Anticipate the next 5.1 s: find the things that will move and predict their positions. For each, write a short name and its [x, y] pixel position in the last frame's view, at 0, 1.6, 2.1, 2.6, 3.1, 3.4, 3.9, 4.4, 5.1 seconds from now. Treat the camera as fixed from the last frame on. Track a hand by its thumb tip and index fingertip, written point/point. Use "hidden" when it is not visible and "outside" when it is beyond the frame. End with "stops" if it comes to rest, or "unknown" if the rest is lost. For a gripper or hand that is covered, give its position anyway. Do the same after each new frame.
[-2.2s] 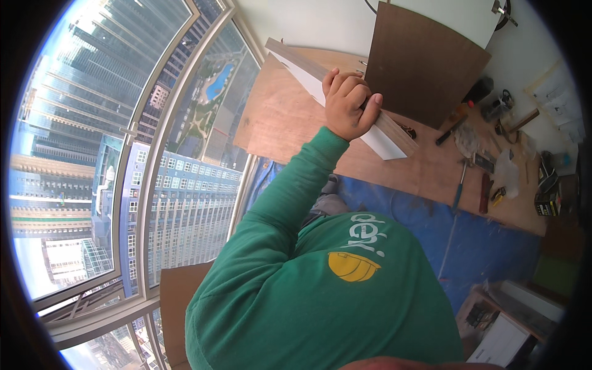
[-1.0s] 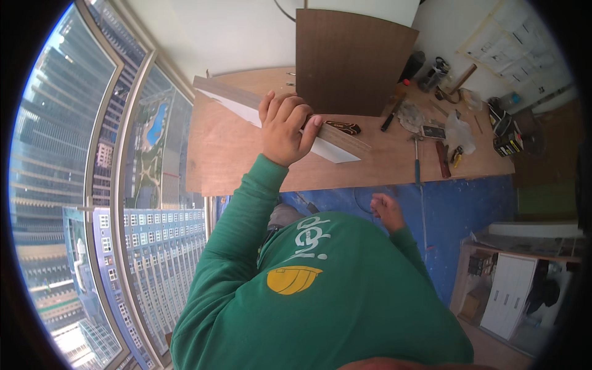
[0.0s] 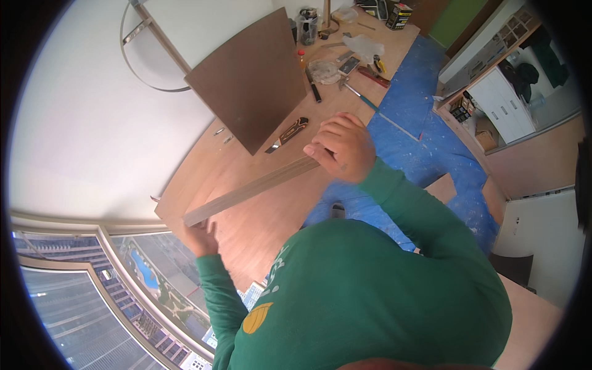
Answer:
brown wood-grain laminated panel: [264, 185] [305, 187] [325, 182] [332, 189] [310, 203] [290, 213] [277, 233] [313, 193] [335, 192]
left hand: [183, 216]/[195, 211] [264, 203]/[271, 192] [284, 199]/[296, 195] [268, 209]/[272, 202] [270, 236]/[266, 226] [273, 261]/[263, 253] [281, 282]/[263, 279] [282, 240]/[275, 231] [294, 232]/[294, 224]
right hand: [308, 154]/[321, 145] [386, 158]/[392, 136] [388, 161]/[378, 161] [393, 171]/[388, 174] [367, 174]/[362, 177] [332, 169]/[324, 177] [308, 186]/[304, 195] [356, 171]/[352, 179] [379, 179]/[378, 180]

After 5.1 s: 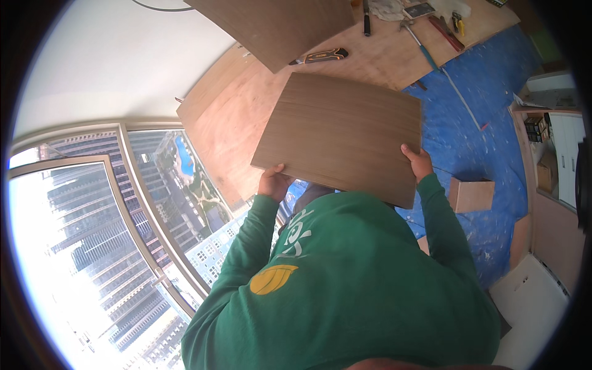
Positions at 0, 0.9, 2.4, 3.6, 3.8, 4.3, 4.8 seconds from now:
brown wood-grain laminated panel: [344, 137] [300, 134] [301, 125] [306, 121] stops
reddish wooden hand plane: [446, 33] [446, 33] [446, 33] [446, 33] [442, 32] [448, 32] [412, 61]
left hand: [281, 164]/[287, 156] [241, 157]/[243, 168] [292, 178]/[293, 175] [331, 95]/[314, 81] stops
right hand: [403, 144]/[404, 145] [358, 147]/[354, 154] [360, 156]/[360, 166] [454, 44]/[465, 40] [454, 45]/[464, 41] [455, 46]/[466, 46] [413, 66]/[420, 65]

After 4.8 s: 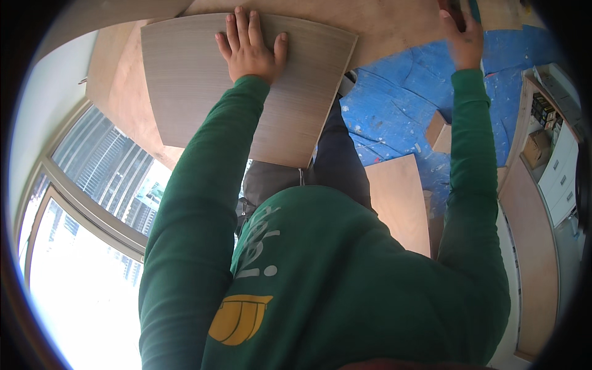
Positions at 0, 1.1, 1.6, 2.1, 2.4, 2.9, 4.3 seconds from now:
reddish wooden hand plane: [452, 11] hidden hidden hidden [405, 88] outside hidden
left hand: [285, 36]/[253, 11] [283, 30]/[253, 6] [285, 29]/[255, 3] [299, 42]/outside [292, 46]/[259, 6] unknown
right hand: [446, 12]/[455, 12] [317, 132]/[314, 130] [319, 155]/[319, 149] [259, 348]/[262, 347] [397, 158]/[390, 152] outside/[445, 1] [352, 22]/[383, 28]

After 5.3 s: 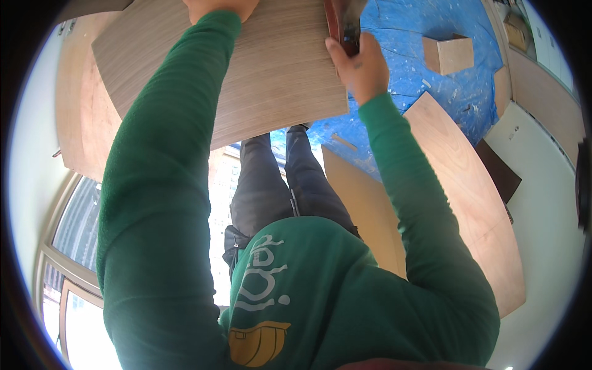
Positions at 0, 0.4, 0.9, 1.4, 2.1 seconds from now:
reddish wooden hand plane: [344, 23] [368, 130] outside outside [341, 3]
right hand: [328, 46]/[355, 45] [357, 146]/[367, 141] outside outside [324, 8]/[350, 3]

